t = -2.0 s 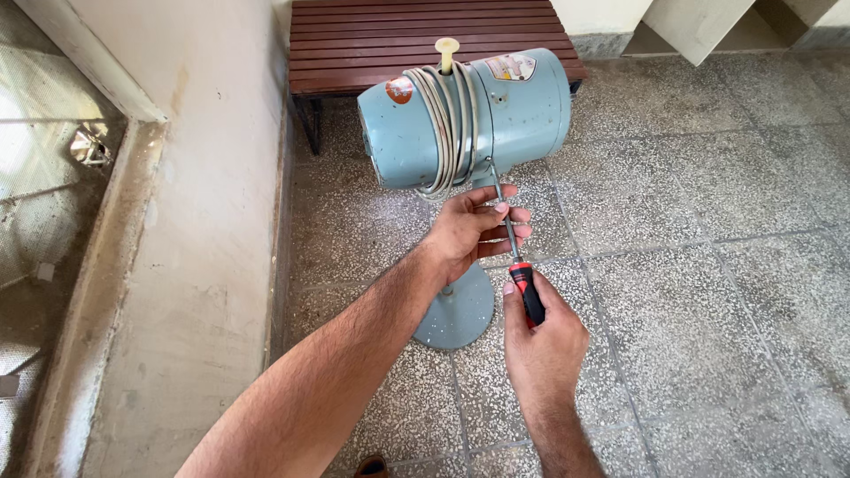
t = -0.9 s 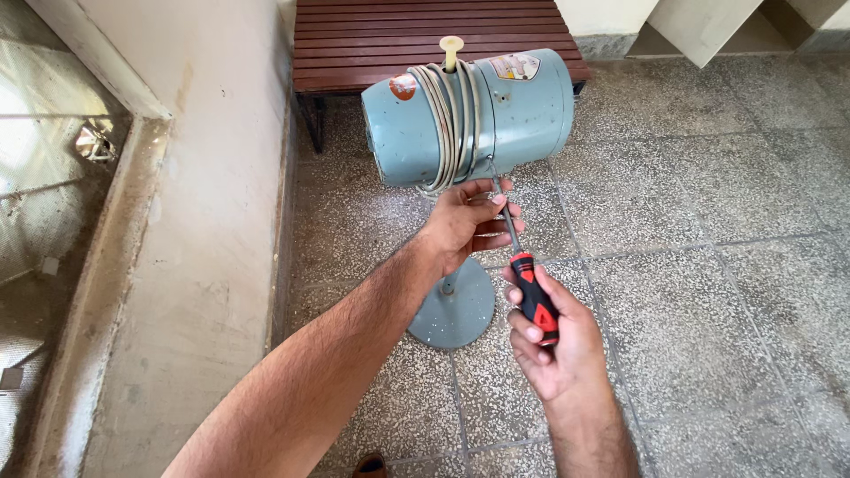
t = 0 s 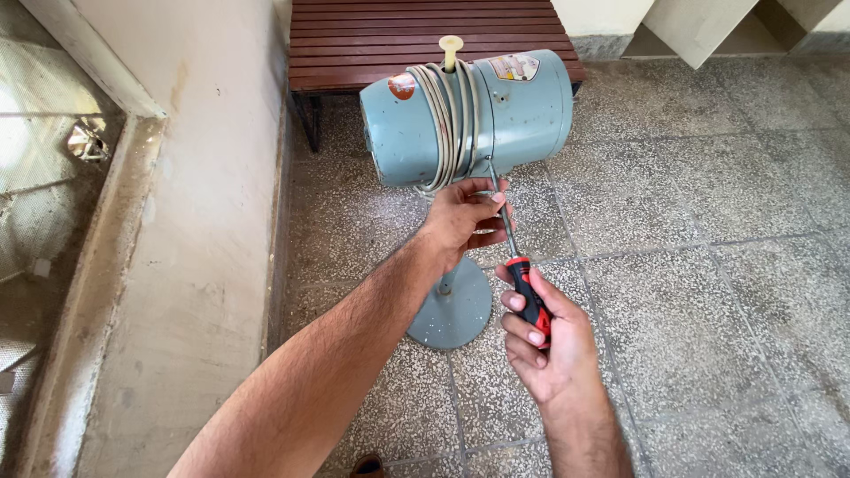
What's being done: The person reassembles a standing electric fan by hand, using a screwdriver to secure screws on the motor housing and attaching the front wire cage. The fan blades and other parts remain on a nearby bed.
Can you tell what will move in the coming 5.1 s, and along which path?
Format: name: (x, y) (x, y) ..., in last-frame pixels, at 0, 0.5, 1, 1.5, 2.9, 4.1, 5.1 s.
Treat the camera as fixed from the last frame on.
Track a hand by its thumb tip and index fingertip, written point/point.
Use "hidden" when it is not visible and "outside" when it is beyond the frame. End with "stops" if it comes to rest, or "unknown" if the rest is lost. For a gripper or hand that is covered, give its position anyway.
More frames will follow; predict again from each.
red and black screwdriver: (518, 268) (516, 269) (514, 272) (516, 271) (511, 267) (702, 290) outside
small metal screw: (489, 159) (490, 163) (484, 165) (485, 162) (486, 162) (558, 204) outside
left hand: (502, 197)/(505, 189) (503, 196)/(504, 190) (501, 198)/(502, 197) (502, 196)/(506, 192) (502, 194)/(497, 195) (548, 198)/(548, 202) outside
right hand: (536, 269)/(501, 270) (532, 270)/(496, 269) (525, 278)/(494, 280) (505, 284)/(513, 287) (506, 278)/(503, 271) (743, 327)/(743, 293) unknown

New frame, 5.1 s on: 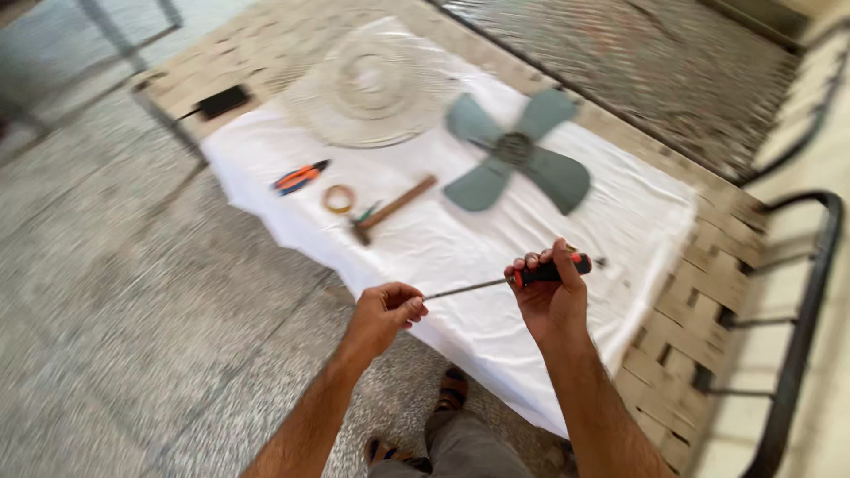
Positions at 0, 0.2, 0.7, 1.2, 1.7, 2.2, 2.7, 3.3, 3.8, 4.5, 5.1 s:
red and black screwdriver: (518, 278) (628, 273) (684, 282) (600, 269) (643, 271) (769, 335) outside outside outside outside outside
curved metal bracket: hidden (562, 274) (562, 274) (574, 276) (593, 274) (680, 317) outside outside outside outside outside
left hand: (420, 300)/(423, 299) (519, 283)/(517, 285) (606, 259)/(603, 264) (581, 237)/(579, 242) (590, 225)/(589, 231) (746, 249)/(743, 257) outside outside outside outside outside
right hand: (564, 242)/(548, 262) (676, 237)/(663, 257) (660, 272)/(663, 275) (588, 268)/(596, 272) (621, 260)/(622, 262) (729, 305)/(728, 305) outside outside outside outside outside

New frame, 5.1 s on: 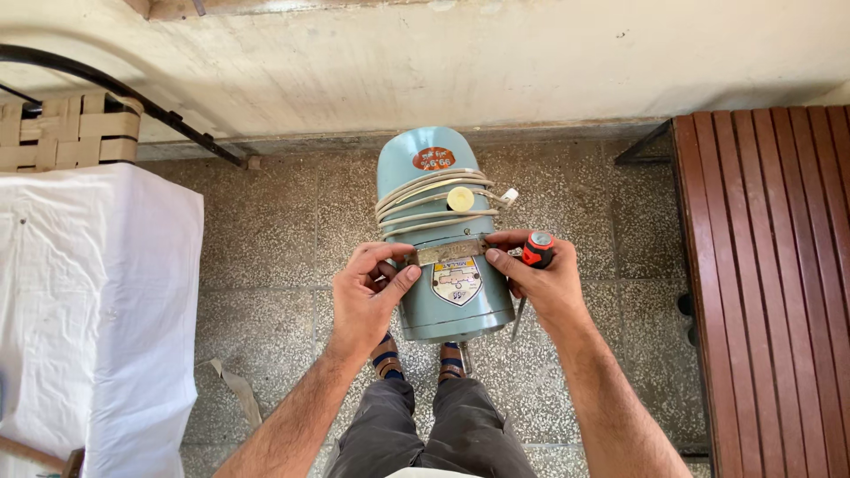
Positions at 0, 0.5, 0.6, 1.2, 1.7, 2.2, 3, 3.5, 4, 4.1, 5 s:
red and black screwdriver: (537, 254) (533, 250) (534, 247) (533, 244) (530, 247) (532, 244) (528, 238) (531, 236) (541, 281) (521, 293) outside
curved metal bracket: (449, 250) (443, 247) (443, 247) (443, 242) (439, 243) (441, 241) (440, 235) (441, 232) (429, 240) stops
left hand: (417, 272)/(413, 252) (402, 268)/(399, 254) (402, 269)/(398, 252) (400, 264)/(401, 252) (400, 265)/(400, 251) (398, 264)/(399, 250) (398, 258)/(399, 244) (401, 256)/(399, 236) (290, 314)/(271, 270) (242, 322)/(227, 279) outside
right hand: (492, 256)/(491, 242) (489, 251)/(489, 237) (488, 250)/(490, 236) (488, 249)/(489, 233) (486, 249)/(488, 235) (487, 249)/(489, 234) (485, 242)/(487, 229) (487, 240)/(488, 222) (487, 274)/(498, 250) (465, 281)/(480, 260) outside

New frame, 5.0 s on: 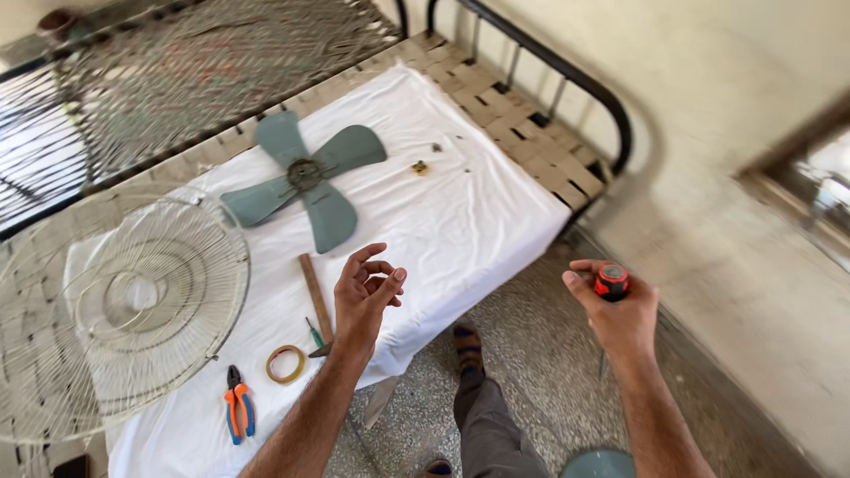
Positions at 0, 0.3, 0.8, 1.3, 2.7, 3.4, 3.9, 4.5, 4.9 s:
red and black screwdriver: (610, 285) (535, 191) (484, 178) (475, 182) (669, 320) outside outside outside outside
small metal screw: (466, 170) (466, 170) (466, 170) (464, 178) (643, 254) outside outside outside outside
left hand: (403, 273)/(385, 249) (415, 206)/(403, 201) (436, 176)/(430, 180) (425, 179)/(422, 183) (626, 270)/(637, 257) outside outside outside outside
right hand: (569, 274)/(577, 268) (508, 193)/(513, 185) (471, 184)/(475, 186) (464, 189)/(469, 191) (631, 282)/(637, 274) outside outside outside outside

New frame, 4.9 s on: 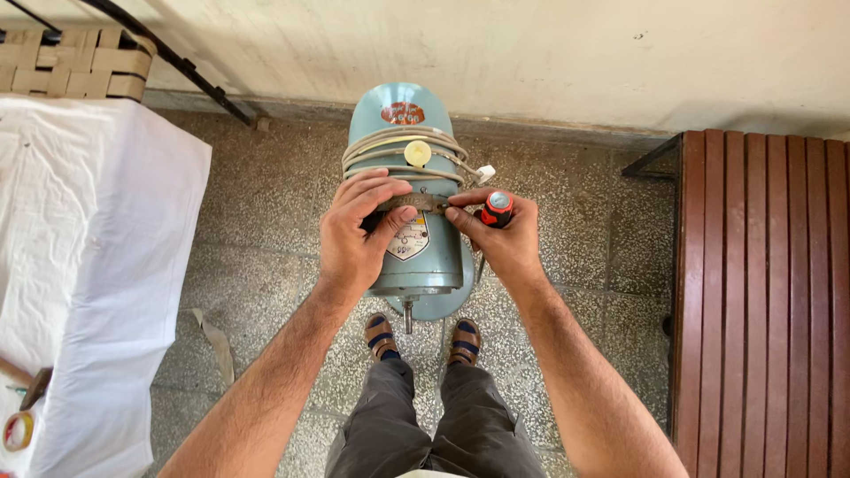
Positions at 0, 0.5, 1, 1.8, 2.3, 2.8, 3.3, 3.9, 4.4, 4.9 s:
red and black screwdriver: (495, 211) (480, 209) (477, 208) (475, 214) (483, 218) (476, 209) (537, 191) (564, 167) (572, 163) (572, 161)
curved metal bracket: (416, 202) (406, 202) (402, 201) (404, 201) (408, 200) (405, 202) (397, 197) (397, 186) stops
small metal screw: (446, 206) (434, 206) (429, 205) (428, 204) (434, 204) (429, 207) (425, 203) (422, 199) stops
left hand: (415, 212)/(406, 188) (410, 214)/(402, 188) (410, 213)/(401, 187) (409, 215)/(399, 189) (408, 214)/(398, 189) (409, 215)/(399, 189) (409, 217)/(379, 160) (406, 204)/(389, 174) stops
right hand: (450, 215)/(453, 203) (442, 214)/(445, 201) (437, 209)/(443, 200) (436, 208)/(440, 203) (441, 213)/(444, 194) (434, 211)/(443, 203) (562, 157)/(577, 140) (632, 145)/(661, 106) (643, 130)/(675, 116) (644, 116)/(673, 127)

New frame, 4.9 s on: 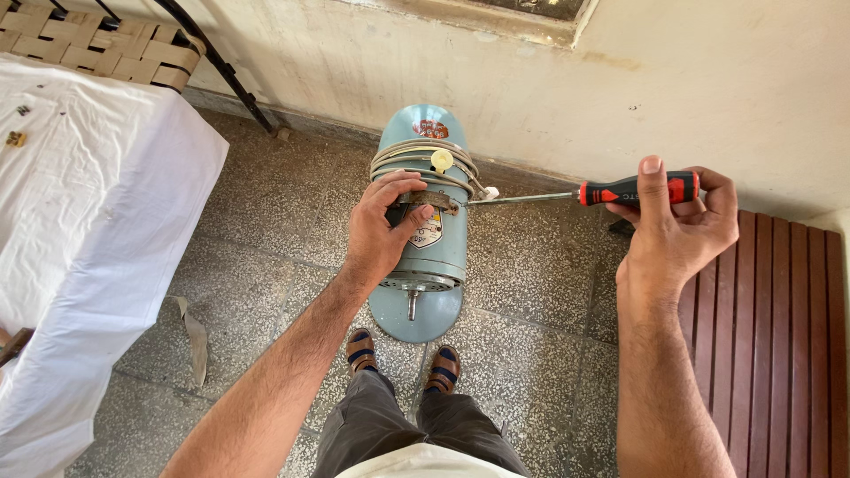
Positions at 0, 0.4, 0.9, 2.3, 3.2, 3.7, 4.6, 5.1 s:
red and black screwdriver: (588, 194) (583, 194) (572, 178) (545, 157) (544, 159) (546, 159) (542, 162) (540, 168)
left hand: (431, 211)/(423, 187) (432, 211)/(423, 187) (431, 209)/(423, 188) (487, 203)/(487, 186) (484, 202)/(482, 190) (485, 203)/(482, 191) (484, 208)/(482, 195) (488, 210)/(487, 198)
right hand: (655, 163)/(677, 175) (647, 157)/(668, 170) (626, 154)/(645, 129) (591, 129)/(616, 74) (579, 145)/(600, 79) (573, 135)/(614, 65) (556, 150)/(596, 102) (549, 148)/(596, 123)

